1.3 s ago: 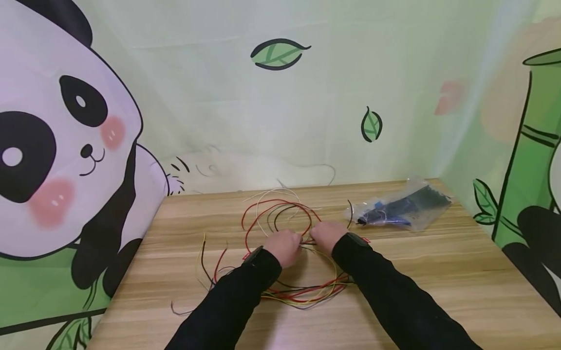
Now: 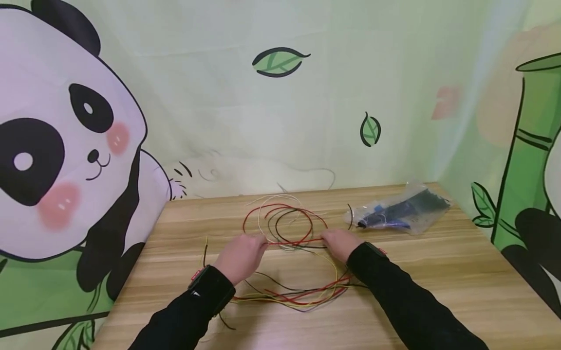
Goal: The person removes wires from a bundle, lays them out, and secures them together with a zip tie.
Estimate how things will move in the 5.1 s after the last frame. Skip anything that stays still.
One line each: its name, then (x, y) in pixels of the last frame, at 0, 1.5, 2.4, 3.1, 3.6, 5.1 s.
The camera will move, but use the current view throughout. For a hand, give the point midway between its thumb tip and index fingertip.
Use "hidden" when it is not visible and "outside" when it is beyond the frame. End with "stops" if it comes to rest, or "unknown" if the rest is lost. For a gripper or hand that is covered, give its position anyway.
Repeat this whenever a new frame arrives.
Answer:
red wire: (289, 244) (264, 244) (283, 278) (287, 267) (284, 293) (288, 291)
left hand: (266, 242) (181, 254) (200, 274) (205, 285) (196, 289) (280, 255)
right hand: (317, 237) (351, 225) (360, 259) (359, 268) (364, 267) (307, 250)

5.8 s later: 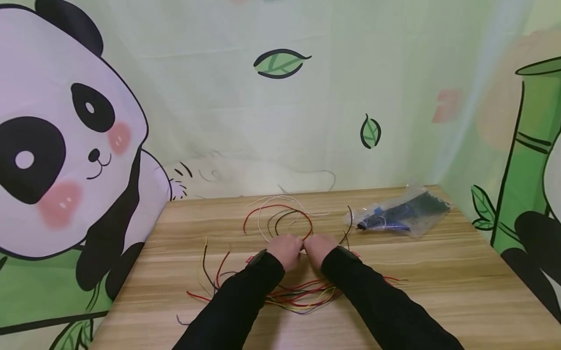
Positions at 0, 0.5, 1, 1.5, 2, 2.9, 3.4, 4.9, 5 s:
thin gray-green wire: (302, 252) (300, 255) (304, 259) (305, 255) (309, 253) (343, 247) (361, 243) (471, 232) (476, 231)
left hand: (293, 246) (288, 249) (287, 250) (286, 250) (284, 249) (283, 247) (289, 236) (278, 233) (278, 232)
right hand: (306, 245) (303, 251) (314, 255) (337, 252) (373, 242) (440, 234) (457, 229) (553, 225) (551, 222)

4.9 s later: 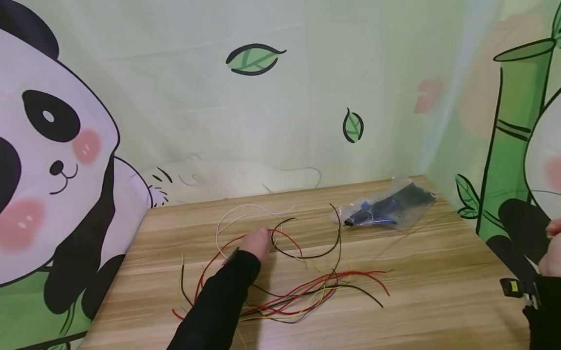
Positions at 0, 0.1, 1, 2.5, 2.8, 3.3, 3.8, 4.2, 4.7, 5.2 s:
thin gray-green wire: (456, 225) (461, 224) (336, 241) (291, 295) (287, 296) (289, 296) (289, 306) (286, 309) stops
left hand: (265, 234) (265, 233) (324, 222) (199, 304) (208, 304) (210, 295) (213, 291) (214, 288) (253, 240) (275, 240)
right hand: (535, 213) (533, 211) (366, 219) (367, 264) (362, 264) (366, 252) (359, 252) (342, 252) (292, 249) (288, 245)

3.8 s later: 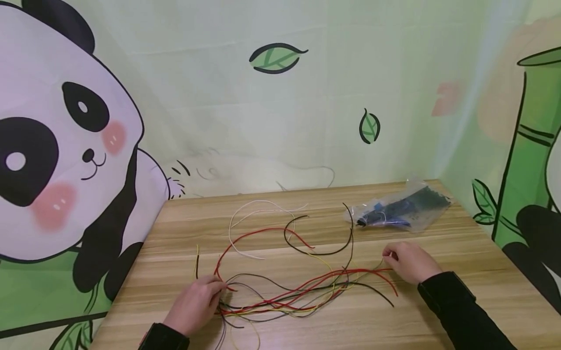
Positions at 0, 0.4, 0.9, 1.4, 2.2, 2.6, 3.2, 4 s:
red wire: (245, 234) (245, 234) (245, 234) (245, 234) (242, 243) (252, 244) (285, 242) (308, 256)
left hand: (227, 282) (229, 278) (267, 235) (288, 236) (295, 237) (292, 236) (281, 240) (269, 254)
right hand: (372, 252) (355, 251) (305, 246) (301, 241) (298, 229) (308, 217) (350, 195) (397, 185)

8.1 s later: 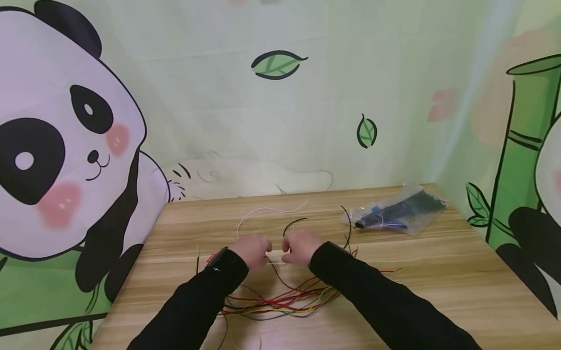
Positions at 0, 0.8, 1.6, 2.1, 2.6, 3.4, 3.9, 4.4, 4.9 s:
white wire: (242, 221) (242, 221) (244, 225) (260, 251) (282, 251) (286, 257) (285, 291) (284, 294) (284, 301)
left hand: (266, 250) (263, 256) (263, 257) (258, 250) (247, 241) (219, 251) (226, 279) (229, 287) (233, 288)
right hand: (283, 250) (283, 256) (281, 259) (306, 261) (335, 259) (363, 257) (365, 260) (355, 254) (347, 252)

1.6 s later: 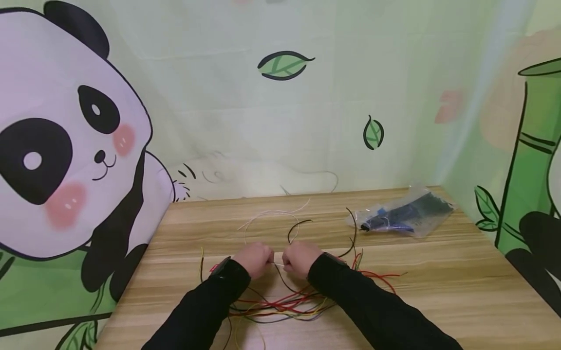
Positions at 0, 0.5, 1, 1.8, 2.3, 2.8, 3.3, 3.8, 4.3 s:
white wire: (248, 226) (265, 252) (287, 252) (291, 259) (290, 293) (289, 296) (289, 303) stops
left hand: (267, 258) (262, 252) (252, 243) (223, 252) (230, 281) (233, 288) (237, 289) (245, 280) (280, 254)
right hand: (285, 261) (311, 263) (340, 262) (369, 260) (371, 263) (361, 257) (352, 255) (341, 249) (320, 249)

